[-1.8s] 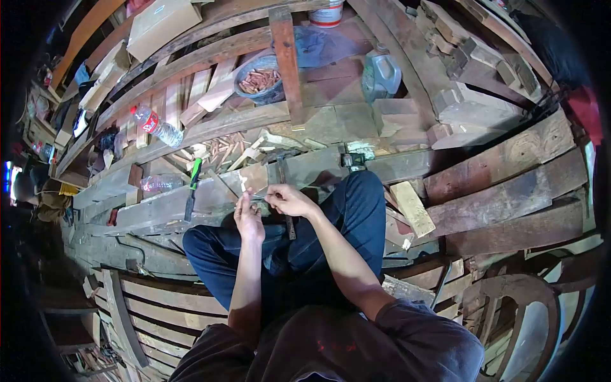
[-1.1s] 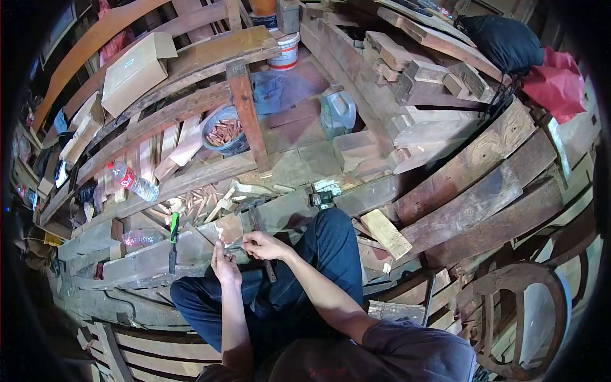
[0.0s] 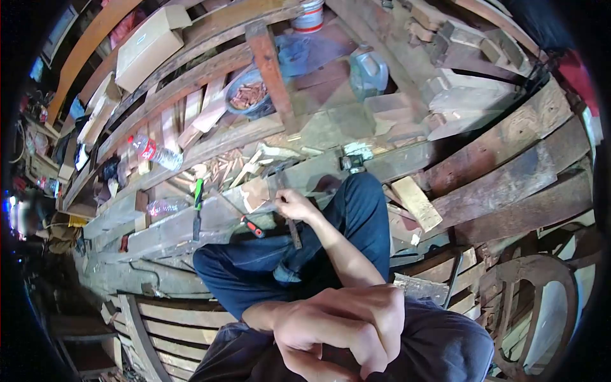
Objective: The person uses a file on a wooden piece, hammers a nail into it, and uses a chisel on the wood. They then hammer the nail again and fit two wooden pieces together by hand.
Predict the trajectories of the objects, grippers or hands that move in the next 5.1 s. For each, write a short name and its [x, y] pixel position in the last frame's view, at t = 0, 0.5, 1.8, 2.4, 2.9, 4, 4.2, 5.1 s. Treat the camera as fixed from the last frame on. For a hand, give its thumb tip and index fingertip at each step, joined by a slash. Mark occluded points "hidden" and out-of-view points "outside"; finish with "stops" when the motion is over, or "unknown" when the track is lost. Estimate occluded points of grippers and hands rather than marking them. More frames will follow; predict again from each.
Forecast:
short pale wooden stick: [311, 151] [311, 151] [311, 151] [311, 151] [311, 151] [311, 151] [311, 151] [302, 131]
left hand: outside/[368, 373] [322, 376]/[339, 368] [263, 194]/[264, 192] [258, 190]/[258, 186] [247, 184]/[250, 184] [241, 183]/[242, 185] stops
right hand: [275, 201]/[279, 207] [276, 201]/[280, 203] [285, 193]/[291, 195] [285, 194]/[291, 193] [284, 193]/[288, 193] [315, 153]/[323, 147] [312, 154]/[321, 149] [298, 143]/[306, 137]

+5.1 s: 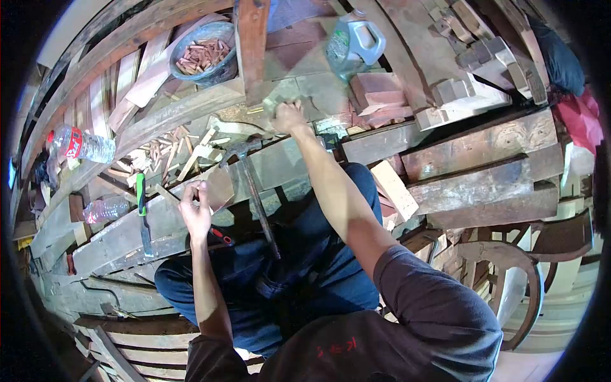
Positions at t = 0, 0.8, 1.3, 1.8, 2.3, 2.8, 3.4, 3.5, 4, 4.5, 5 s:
short pale wooden stick: [271, 105] [271, 157] stops
small mitred wooden piece: hidden hidden hidden hidden [323, 122] [287, 128] [248, 166] [244, 168] [238, 170] [238, 170] [233, 176]
left hand: [203, 184]/[203, 185] [215, 186]/[215, 186] [220, 186]/[219, 188] [220, 187]/[219, 186] [222, 185]/[218, 185] [216, 184]/[216, 185] [206, 184]/[213, 184] [206, 183]/[213, 183] [198, 187]/[198, 183] [207, 183]/[200, 172] [225, 187]/[224, 183]
right hand: [270, 121]/[277, 113] [355, 130]/[359, 133] [352, 129]/[356, 131] [347, 127]/[354, 127] [321, 112]/[324, 124] [306, 108]/[281, 130] [254, 159]/[245, 172] [250, 166]/[244, 176] [243, 173]/[237, 169] [242, 173]/[241, 173] [242, 164]/[239, 168]

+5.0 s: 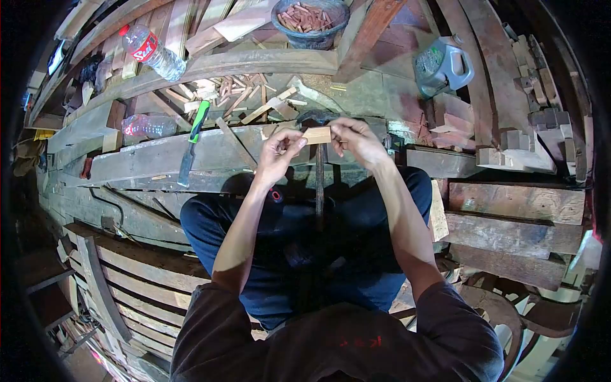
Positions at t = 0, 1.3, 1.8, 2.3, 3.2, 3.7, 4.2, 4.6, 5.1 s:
small mitred wooden piece: [317, 136] [312, 136] [306, 130] [304, 130] [309, 133] [310, 134] [314, 136] [314, 146] [312, 160]
small mitred wooden piece: hidden hidden hidden hidden hidden hidden hidden [366, 122] [323, 137]
left hand: [304, 142]/[303, 139] [296, 138]/[296, 139] [293, 135]/[292, 133] [291, 135]/[291, 134] [295, 137]/[295, 137] [296, 138]/[295, 137] [301, 140]/[300, 139] [300, 139]/[303, 139] [313, 144]/[316, 145]
right hand: [332, 128]/[328, 130] [323, 136]/[325, 144] [370, 132]/[373, 128] [420, 146]/[423, 140] [416, 132]/[417, 135] [415, 126]/[416, 129] [405, 122]/[410, 120] [378, 127]/[376, 127] [332, 133]/[335, 136]

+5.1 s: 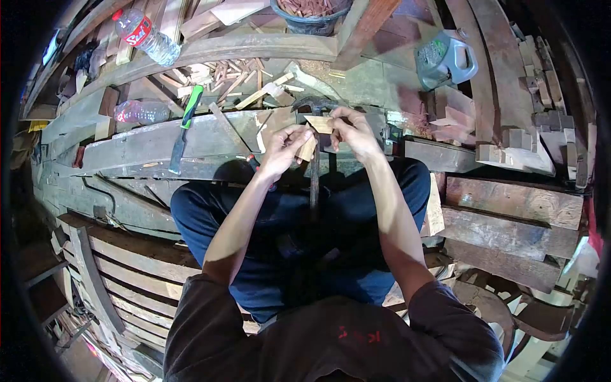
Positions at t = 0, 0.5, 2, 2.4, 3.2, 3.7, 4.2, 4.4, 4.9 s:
left hand: [309, 132]/[313, 133] [304, 130]/[305, 126] [305, 133]/[301, 138] [307, 133]/[301, 141] [304, 136]/[302, 137] [304, 135]/[303, 134] stops
right hand: [329, 120]/[333, 124] [323, 122]/[326, 124] [319, 128]/[324, 130] [321, 128]/[325, 129] [320, 130]/[323, 131] [316, 131]/[319, 127] [307, 138]/[304, 136] [309, 138]/[307, 139] [311, 134]/[311, 133]

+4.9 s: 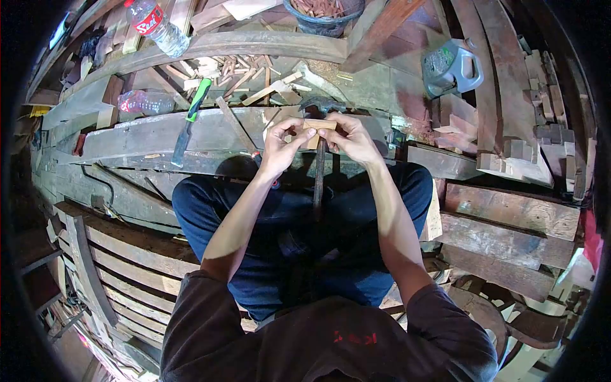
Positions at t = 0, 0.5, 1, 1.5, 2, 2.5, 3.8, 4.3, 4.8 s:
small mitred wooden piece: [321, 124] [321, 126] [320, 128] [319, 126] [322, 126] [325, 129] [320, 133] [321, 135] [324, 141]

